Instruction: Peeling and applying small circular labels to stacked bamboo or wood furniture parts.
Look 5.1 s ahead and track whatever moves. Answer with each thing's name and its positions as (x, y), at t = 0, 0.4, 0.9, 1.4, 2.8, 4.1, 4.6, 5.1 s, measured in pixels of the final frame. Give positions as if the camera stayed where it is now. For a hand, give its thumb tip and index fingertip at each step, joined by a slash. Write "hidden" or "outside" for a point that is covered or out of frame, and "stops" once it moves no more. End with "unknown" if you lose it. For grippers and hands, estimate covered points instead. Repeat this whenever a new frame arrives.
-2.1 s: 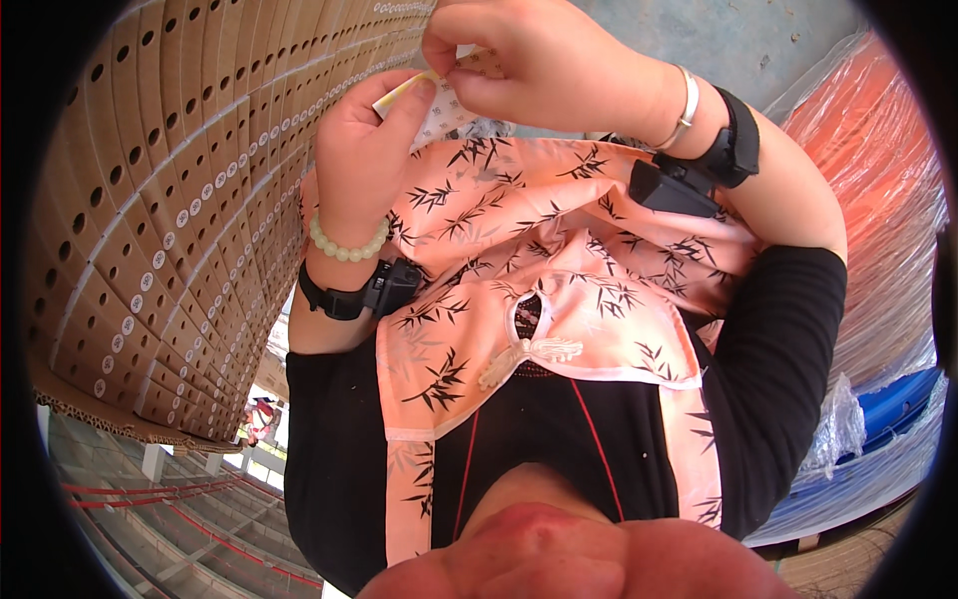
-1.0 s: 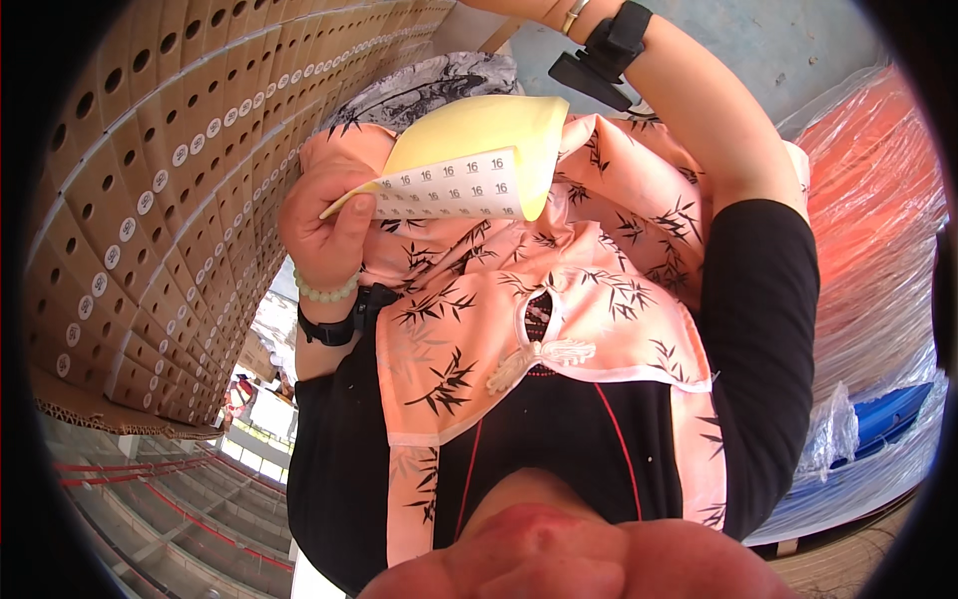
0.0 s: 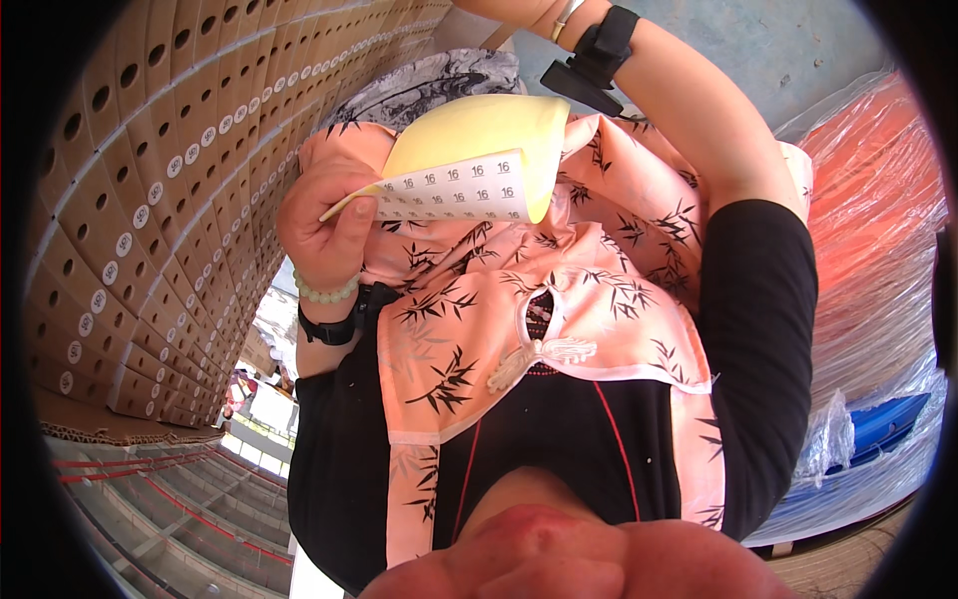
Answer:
white label sheet with yellow backing: (461, 165) (467, 175) (347, 331) (319, 292) (541, 173) (603, 137) stops
left hand: (369, 195)/(368, 185) (383, 207)/(379, 198) (280, 381)/(285, 356) (316, 276)/(294, 278) (485, 164)/(476, 139) (599, 80)/(604, 61) (610, 79)/(624, 64) (618, 82)/(629, 64)
right hand: outside outside outside (408, 241)/(327, 164) (685, 139)/(668, 106) (681, 79)/(687, 64) (644, 72)/(633, 54) (636, 69)/(630, 63)

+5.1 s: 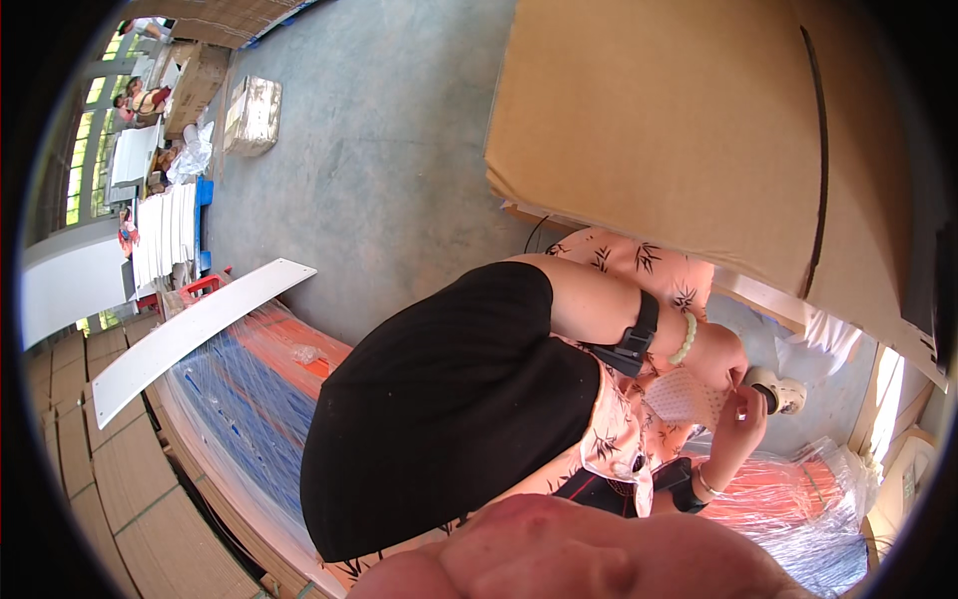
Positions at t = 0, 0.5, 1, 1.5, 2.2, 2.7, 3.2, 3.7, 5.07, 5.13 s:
white label sheet with yellow backing: (689, 397) (688, 405) (699, 395) (698, 395) (692, 396) (694, 396) (697, 390) (639, 306) (646, 310) (647, 309)
left hand: (726, 391)/(729, 388) (729, 396)/(733, 389) (716, 384)/(720, 380) (714, 373)/(717, 371) (713, 373)/(718, 367) (717, 370)/(719, 364) (718, 353)/(724, 347) (648, 238)/(648, 228) (664, 242)/(661, 229) (664, 242)/(661, 230)
right hand: (738, 395)/(740, 392) (740, 400)/(743, 398) (729, 399)/(736, 397) (729, 402)/(734, 400) (729, 389)/(736, 386) (730, 387)/(736, 383) (737, 378)/(741, 375) (758, 279)/(754, 280) (750, 269)/(745, 285) (748, 266)/(743, 284)

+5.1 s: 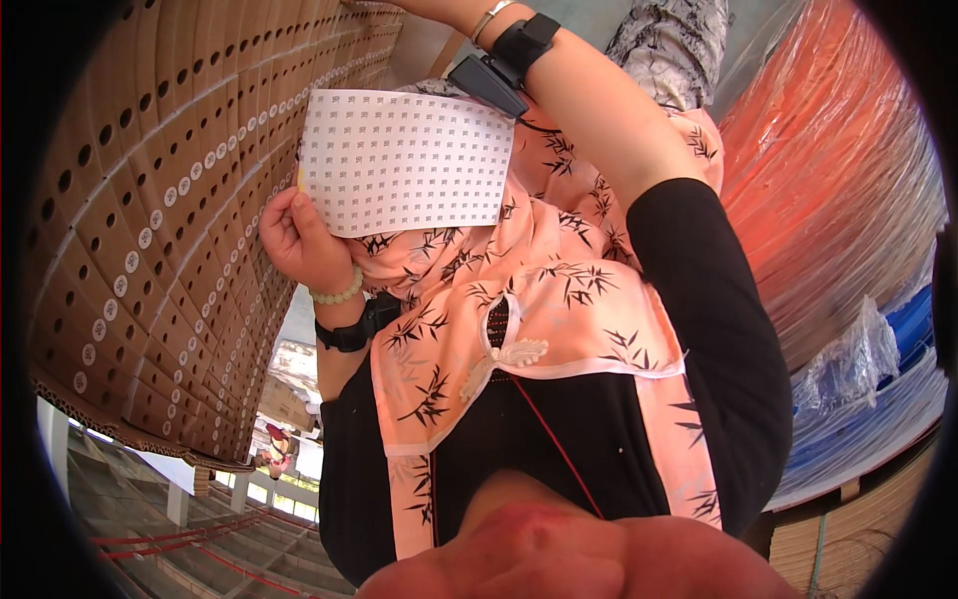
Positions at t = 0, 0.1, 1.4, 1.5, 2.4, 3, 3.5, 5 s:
white label sheet with yellow backing: (404, 162) (403, 161) (478, 129) (477, 130) (477, 131) (482, 124) (477, 119) (492, 164)
left hand: (292, 202)/(288, 194) (293, 202)/(289, 193) (448, 81)/(444, 67) (449, 80)/(444, 67) (457, 79)/(450, 64) (451, 82)/(445, 63) (432, 80)/(428, 58) (463, 160)/(456, 146)
right hand: outside outside (476, 70)/(464, 55) (475, 71)/(462, 55) (468, 63)/(455, 50) (469, 64)/(459, 44) (463, 51)/(461, 43) (316, 23)/(324, 14)

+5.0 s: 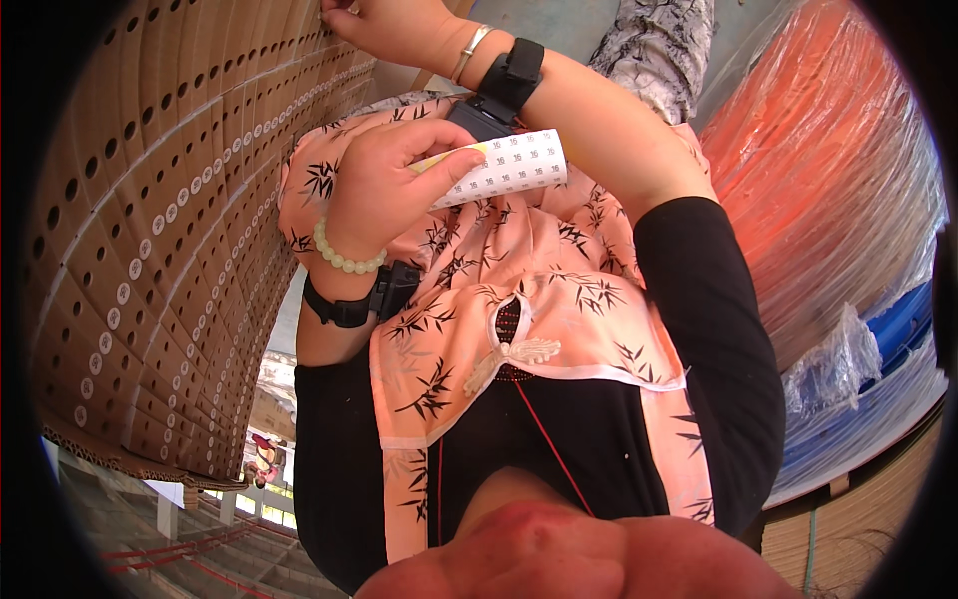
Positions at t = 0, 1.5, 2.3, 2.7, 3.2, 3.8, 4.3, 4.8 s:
white label sheet with yellow backing: (501, 166) (457, 152) (471, 142) (477, 140) (494, 154) (514, 200) (511, 207) (520, 193)
small round white numbered sticker: hidden hidden (433, 95) (440, 92) (379, 49) (320, 14) hidden hidden
left hand: (474, 160)/(465, 146) (439, 127)/(435, 114) (437, 124)/(433, 99) (440, 121)/(434, 94) (457, 143)/(456, 127) (487, 188)/(479, 179) (483, 195)/(473, 184) (488, 187)/(478, 178)
right hand: (332, 10)/(341, 2) (479, 103)/(461, 93) (461, 89)/(448, 71) (456, 91)/(454, 74) (427, 6)/(424, 8) (328, 14)/(337, 17) (323, 14)/(336, 11) outside

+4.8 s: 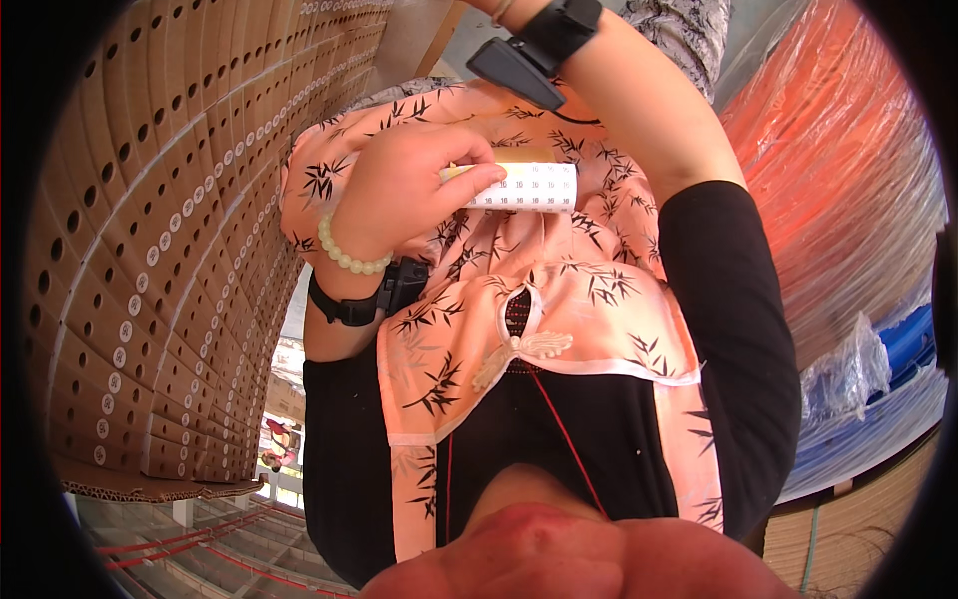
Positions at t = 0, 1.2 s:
white label sheet with yellow backing: (524, 183) (470, 139)
left hand: (490, 178)/(480, 167) (455, 106)/(456, 101)
right hand: outside (484, 103)/(474, 95)

